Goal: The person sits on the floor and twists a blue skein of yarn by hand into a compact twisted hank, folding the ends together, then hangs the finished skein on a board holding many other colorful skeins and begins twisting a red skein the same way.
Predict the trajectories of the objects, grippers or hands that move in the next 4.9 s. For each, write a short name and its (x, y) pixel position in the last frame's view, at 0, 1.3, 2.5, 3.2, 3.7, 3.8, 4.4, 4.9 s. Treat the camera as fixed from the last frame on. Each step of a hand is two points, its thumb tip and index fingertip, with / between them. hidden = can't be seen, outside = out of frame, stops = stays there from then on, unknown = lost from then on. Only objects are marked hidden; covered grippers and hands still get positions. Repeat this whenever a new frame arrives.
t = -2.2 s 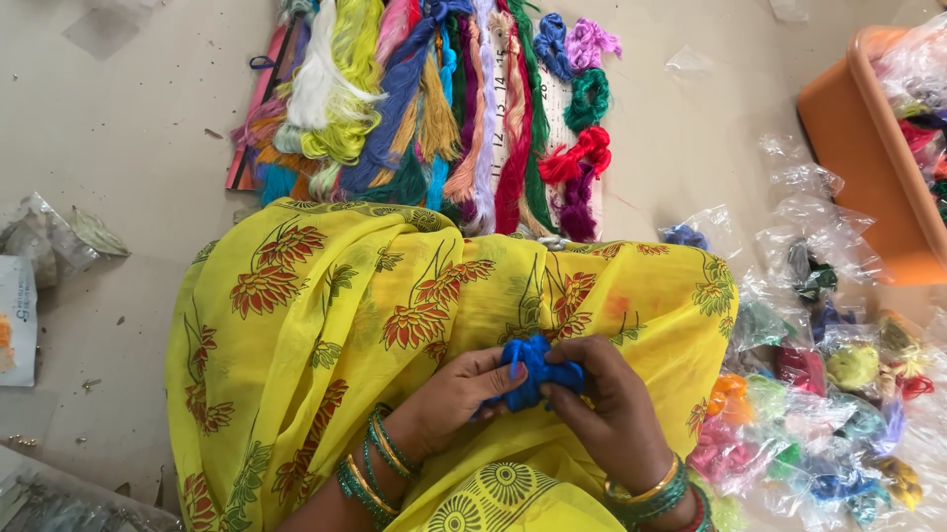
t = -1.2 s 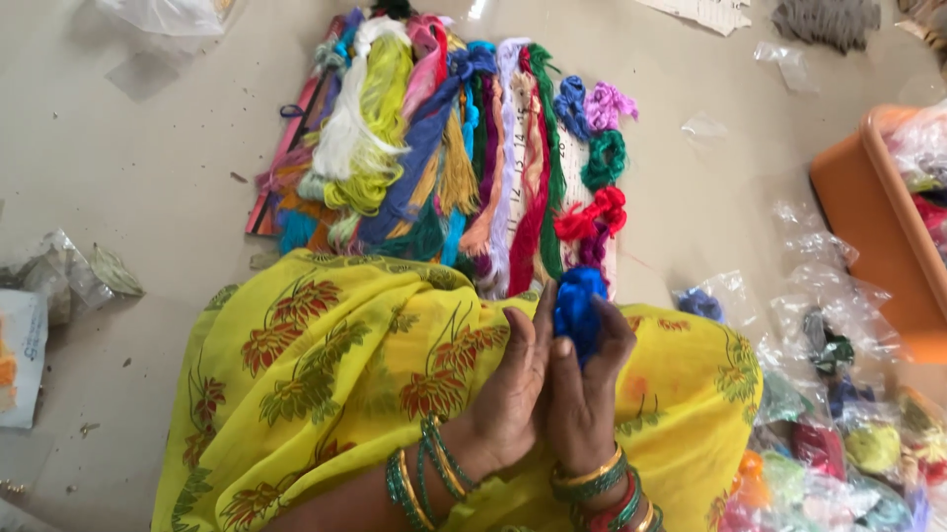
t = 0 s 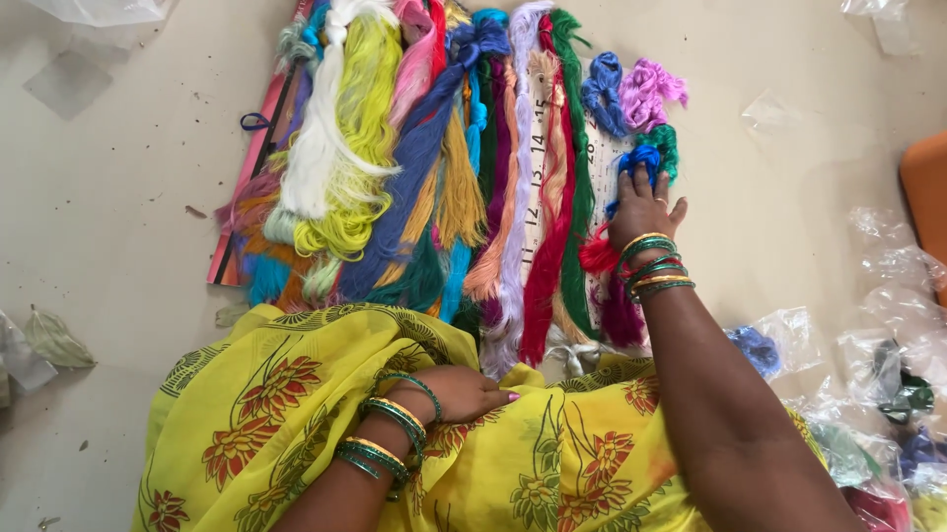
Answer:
royal blue yarn skein: (639, 163) (623, 185) stops
long crimson red yarn skein: (556, 236) (563, 228) (578, 236) (567, 228) (574, 214) (572, 214) (554, 174) (569, 218)
left hand: (514, 397)/(491, 406) (521, 409)/(499, 398) (517, 394)/(494, 386) (525, 390)/(500, 389) (516, 379)/(485, 384) (512, 378)/(482, 385) (511, 369)/(487, 374) (524, 370)/(506, 360)
right hand: (624, 209)/(624, 169) (543, 292)/(566, 284) (600, 271)/(601, 276) (573, 151)/(564, 142) (551, 26)/(544, 16) (560, 18)/(556, 12) outside (783, 32)/outside

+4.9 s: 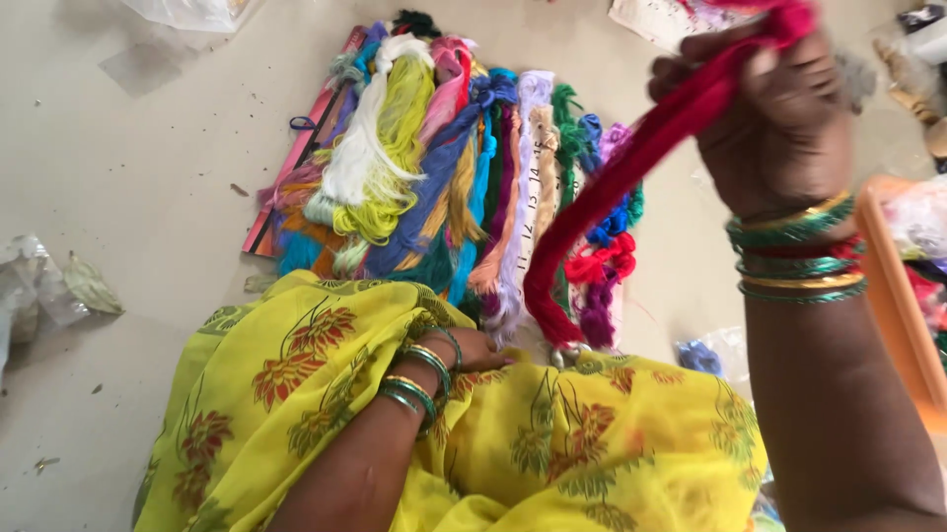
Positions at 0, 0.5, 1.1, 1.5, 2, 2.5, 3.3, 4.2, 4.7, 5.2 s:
long crimson red yarn skein: (607, 185) (833, 276) outside outside (548, 396) (567, 474) (560, 431) (544, 401) (553, 453) (610, 494)
left hand: (512, 362)/(491, 358) (491, 333)/(489, 323) (637, 487)/(652, 399) (538, 465)/(557, 422) (389, 346)/(409, 325) (440, 398)/(454, 368) (388, 368)/(410, 345) (337, 351)/(366, 337) (382, 373)/(405, 345) (369, 363)/(394, 341)
right hand: (761, 65)/(733, 41) outside (819, 445)/(783, 387) (552, 469)/(555, 453) (702, 477)/(685, 453) outside/(722, 456) (775, 521)/(766, 489) (673, 468)/(681, 420) outside/(772, 506) (438, 423)/(445, 401)

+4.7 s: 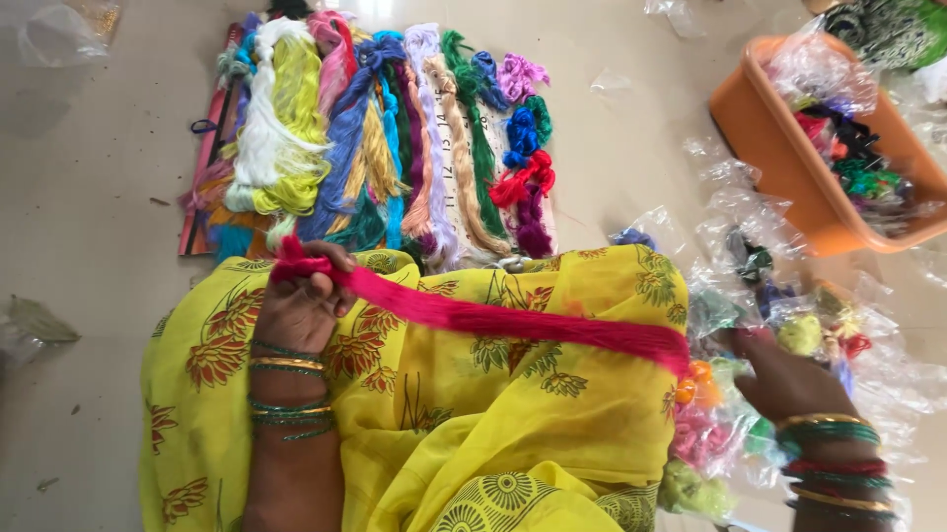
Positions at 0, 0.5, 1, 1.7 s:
long crimson red yarn skein: (496, 321) (547, 333) (487, 306) (527, 327)
left hand: (314, 281)/(336, 260) (296, 270)/(322, 255) (266, 245)/(289, 238) (300, 259)/(316, 247)
right hand: (738, 380)/(725, 340) (379, 314)/(377, 290) (735, 379)/(727, 370) (370, 309)/(367, 279)

